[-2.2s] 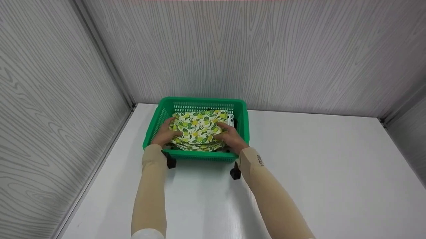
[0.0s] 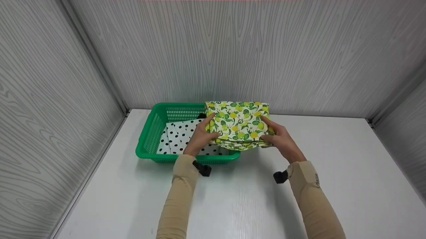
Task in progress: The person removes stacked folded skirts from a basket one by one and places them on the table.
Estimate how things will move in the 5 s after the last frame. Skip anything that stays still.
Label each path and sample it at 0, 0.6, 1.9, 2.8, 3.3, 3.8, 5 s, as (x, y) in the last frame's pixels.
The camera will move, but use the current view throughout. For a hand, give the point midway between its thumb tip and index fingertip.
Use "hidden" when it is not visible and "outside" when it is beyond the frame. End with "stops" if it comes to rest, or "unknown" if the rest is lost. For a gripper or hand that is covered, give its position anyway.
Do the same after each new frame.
lemon-print folded skirt: (238, 124) (252, 125) (272, 128) (273, 139) (272, 137) stops
left hand: (214, 120) (230, 120) (250, 125) (251, 137) (249, 146) (249, 143) (238, 128)
right hand: (258, 123) (273, 126) (290, 130) (293, 139) (297, 146) (298, 147) (278, 127)

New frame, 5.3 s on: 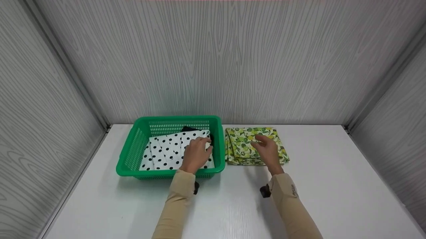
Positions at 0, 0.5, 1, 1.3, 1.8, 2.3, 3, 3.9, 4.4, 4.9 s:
left hand: (209, 140) (193, 141) (179, 143) (171, 143) (157, 147) (150, 147) (150, 151) (151, 147) (154, 147) (155, 147)
right hand: (250, 135) (233, 133) (216, 133) (207, 136) (196, 144) (196, 145) (199, 146) (193, 147) stops

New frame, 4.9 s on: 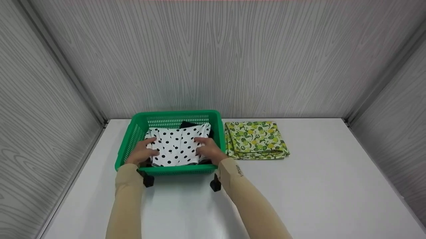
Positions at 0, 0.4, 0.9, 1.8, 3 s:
white polka-dot folded skirt: (176, 145) (176, 141) (177, 138) (189, 138) (214, 142)
left hand: (154, 142) (151, 136) (151, 134) (161, 134) (186, 137)
right hand: (193, 142) (194, 136) (197, 134) (212, 135) (238, 142)

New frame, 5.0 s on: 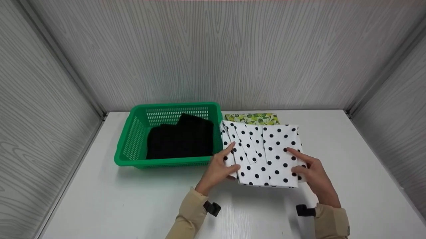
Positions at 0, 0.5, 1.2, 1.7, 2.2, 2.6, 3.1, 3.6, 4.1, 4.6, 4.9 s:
white polka-dot folded skirt: (262, 155) (268, 166) (264, 176) (263, 176) (263, 177) (262, 178) (269, 176) stops
left hand: (234, 150) (241, 162) (238, 173) (235, 178) (234, 178) (229, 179) (226, 179) (219, 157) (188, 137) (171, 131) (166, 130)
right hand: (286, 156) (291, 165) (287, 173) (286, 175) (286, 175) (291, 175) (296, 174) (279, 147) (241, 133) (217, 126) (205, 125)

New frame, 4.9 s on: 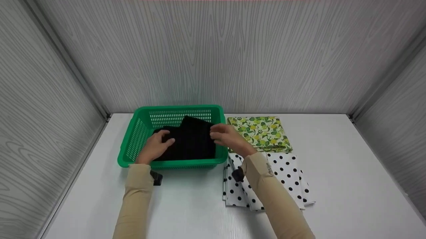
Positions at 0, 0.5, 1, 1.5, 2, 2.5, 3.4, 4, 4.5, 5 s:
black folded skirt: (186, 140) (186, 140) (186, 140) (183, 139) (183, 139) (182, 139) (182, 140) (184, 138) (189, 133) (198, 129)
left hand: (169, 133) (164, 135) (160, 137) (158, 137) (157, 137) (158, 138) (163, 139) (162, 133) (166, 130) (174, 127)
right hand: (208, 128) (199, 133) (198, 133) (199, 133) (201, 137) (202, 136) (200, 136) (200, 131) (205, 127) (215, 123)

